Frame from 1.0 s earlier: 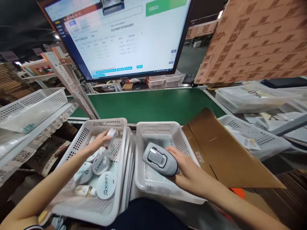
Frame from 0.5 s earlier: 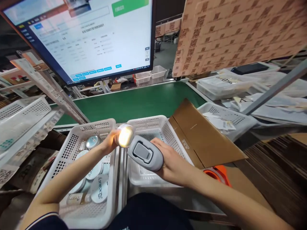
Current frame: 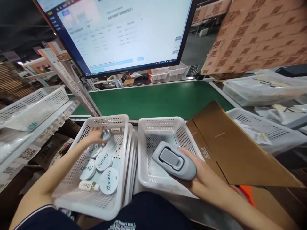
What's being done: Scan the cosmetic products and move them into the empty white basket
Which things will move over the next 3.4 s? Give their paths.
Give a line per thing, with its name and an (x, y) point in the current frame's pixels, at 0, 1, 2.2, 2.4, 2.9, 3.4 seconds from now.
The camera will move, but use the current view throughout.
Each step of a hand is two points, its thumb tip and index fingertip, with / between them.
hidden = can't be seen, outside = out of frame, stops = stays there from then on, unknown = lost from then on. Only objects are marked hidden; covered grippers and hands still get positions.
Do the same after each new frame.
gray handheld barcode scanner: (174, 161) (179, 168) (173, 152) (188, 155) (165, 155) (170, 154)
small round jar with teal label: (105, 135) (160, 170) stops
white round jar with teal label: hidden hidden (148, 127) (155, 139) hidden hidden
white round jar with teal label: hidden hidden hidden hidden (109, 157) (133, 127)
left hand: (107, 140)/(105, 127) (92, 154)/(97, 142) (148, 119)/(152, 123) (144, 128)/(142, 117) (112, 163)/(111, 149) (134, 116)/(142, 120)
right hand: (174, 170)/(174, 167) (183, 178)/(179, 174) (173, 166)/(178, 160) (184, 167)/(187, 160) (164, 166)/(165, 160) (174, 167)/(175, 161)

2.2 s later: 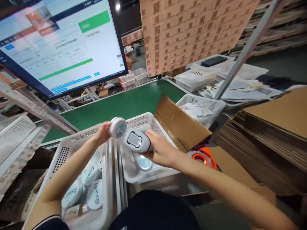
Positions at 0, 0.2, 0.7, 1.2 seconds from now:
gray handheld barcode scanner: (137, 141) (148, 139) (133, 146) (134, 143)
white round jar with teal label: (118, 128) (127, 136) hidden hidden
white round jar with teal label: hidden hidden (93, 170) (103, 132)
left hand: (114, 121)/(122, 124) (114, 129)/(113, 122) (97, 175)/(94, 162) (100, 122)/(111, 124)
right hand: (140, 152)/(142, 145) (146, 149)/(149, 143) (134, 155)/(134, 150) (139, 152)/(138, 147)

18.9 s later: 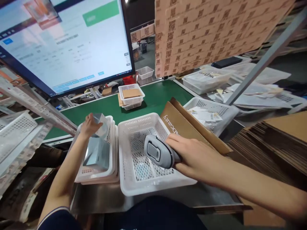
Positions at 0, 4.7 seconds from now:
gray handheld barcode scanner: (160, 152) (137, 138)
small gray-teal cosmetic box: (99, 123) (125, 129)
left hand: (101, 123)/(92, 115) (92, 131)/(90, 129)
right hand: (171, 159)/(169, 154) (145, 141)/(142, 137)

